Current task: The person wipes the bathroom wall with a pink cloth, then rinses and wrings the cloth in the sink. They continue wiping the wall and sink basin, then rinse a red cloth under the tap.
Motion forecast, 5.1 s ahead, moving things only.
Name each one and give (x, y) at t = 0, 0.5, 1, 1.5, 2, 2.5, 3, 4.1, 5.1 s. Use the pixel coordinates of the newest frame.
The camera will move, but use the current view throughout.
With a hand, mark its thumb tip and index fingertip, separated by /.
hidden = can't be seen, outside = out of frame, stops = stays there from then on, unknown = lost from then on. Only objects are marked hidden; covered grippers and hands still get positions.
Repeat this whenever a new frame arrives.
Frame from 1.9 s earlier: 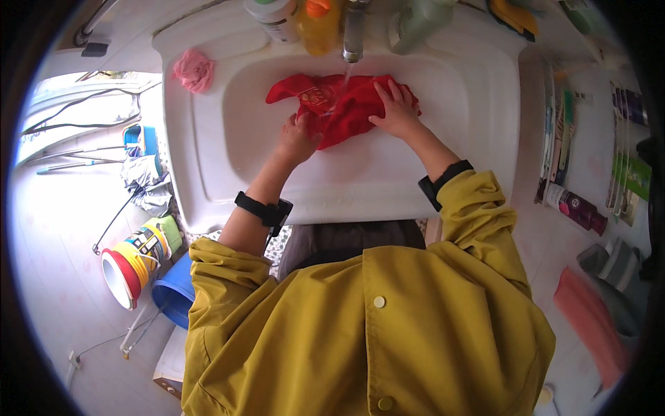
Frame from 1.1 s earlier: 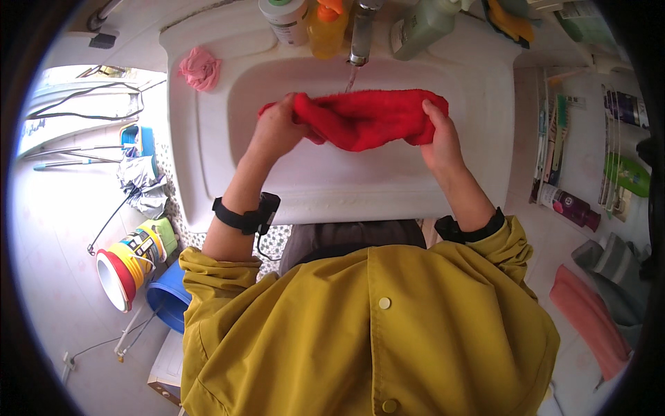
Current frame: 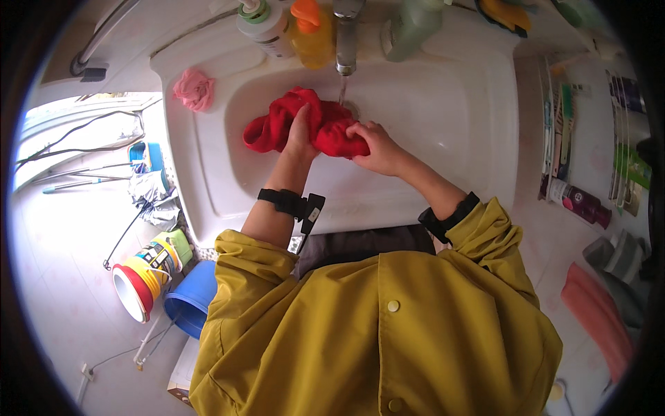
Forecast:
red cloth: (306, 125) (319, 123) (315, 125) (316, 122) (346, 116) (343, 123) (329, 112) (327, 119) (323, 128)
left hand: (301, 101)/(326, 100) (288, 99)/(314, 92) (312, 107)/(338, 104) (342, 136)/(340, 123) (320, 124)/(317, 127) (326, 105)/(333, 105) (311, 104)/(338, 104) (313, 125)/(322, 134) (309, 126)/(310, 130)
right hand: (354, 152)/(350, 133) (348, 111)/(337, 109) (329, 126)/(340, 112) (359, 98)/(369, 88) (371, 94)/(360, 90) (345, 102)/(351, 84) (331, 131)/(335, 124) (357, 123)/(361, 101) (358, 130)/(357, 113)

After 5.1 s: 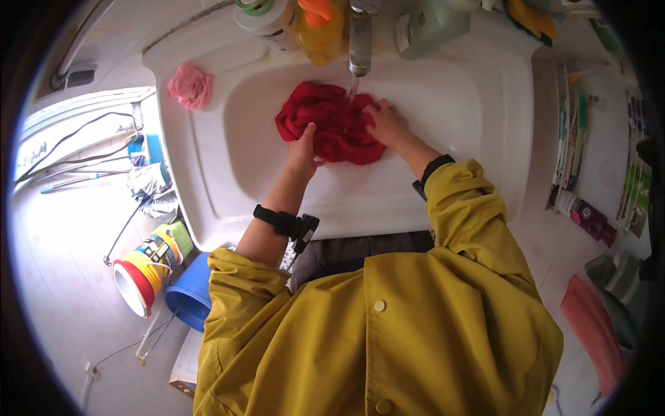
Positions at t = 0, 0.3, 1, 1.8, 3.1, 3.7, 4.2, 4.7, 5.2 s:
red cloth: (329, 125) (319, 118) (326, 119) (328, 120) (320, 116) (326, 117) (324, 112) (337, 116) (351, 119)
left hand: (314, 123)/(315, 126) (314, 110)/(335, 115) (323, 125)/(320, 121) (327, 125)/(332, 125) (315, 111)/(337, 105) (324, 137)/(314, 135) (311, 111)/(340, 114) (340, 139)/(334, 118) (310, 148)/(311, 119)
right hand: (366, 127)/(365, 109) (326, 134)/(327, 122) (377, 0)/(350, 30) (363, 103)/(370, 107) (312, 140)/(321, 131) (354, 119)/(362, 110) (321, 139)/(326, 126) (366, 92)/(362, 97) (382, 98)/(383, 91)

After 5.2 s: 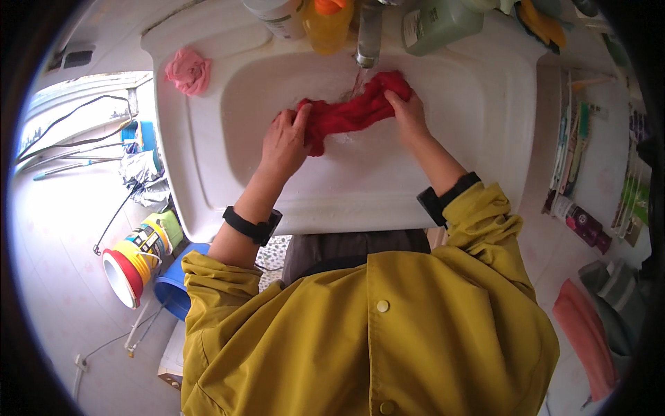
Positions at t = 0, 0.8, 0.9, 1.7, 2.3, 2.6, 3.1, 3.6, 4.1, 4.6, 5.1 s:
red cloth: (351, 112) (313, 116) (311, 116) (330, 114) (334, 119) (340, 120) (327, 108) (312, 102) (349, 111) (327, 106) (342, 112)
left hand: (308, 139)/(310, 110) (325, 105)/(334, 114) (323, 102)/(337, 111) (348, 134)/(337, 126) (329, 94)/(349, 99) (349, 113)/(348, 108) (318, 118)/(301, 108) (323, 94)/(350, 98) (333, 114)/(322, 115) (332, 103)/(353, 113) (352, 115)/(357, 120)
right hand: (384, 92)/(384, 85) (350, 106)/(362, 92) (342, 109)/(349, 99) (368, 114)/(371, 93) (350, 124)/(346, 117) (379, 111)/(386, 104) (386, 115)/(383, 98) (320, 140)/(331, 127) (396, 99)/(407, 87) (347, 114)/(349, 108) (392, 99)/(400, 92)

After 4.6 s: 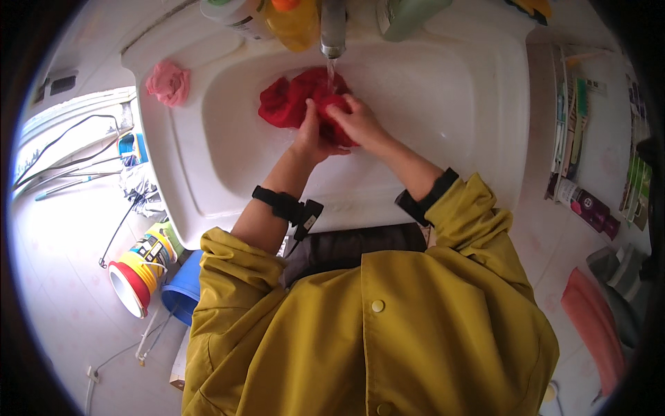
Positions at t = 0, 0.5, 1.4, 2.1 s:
red cloth: (309, 103) (325, 107) (303, 119) (327, 100)
left hand: (314, 99)/(338, 108) (332, 109)/(341, 113) (309, 100)/(328, 95) (361, 143)/(357, 111)
right hand: (329, 109)/(331, 102) (377, 89)/(385, 81) (318, 133)/(313, 108) (346, 90)/(349, 69)

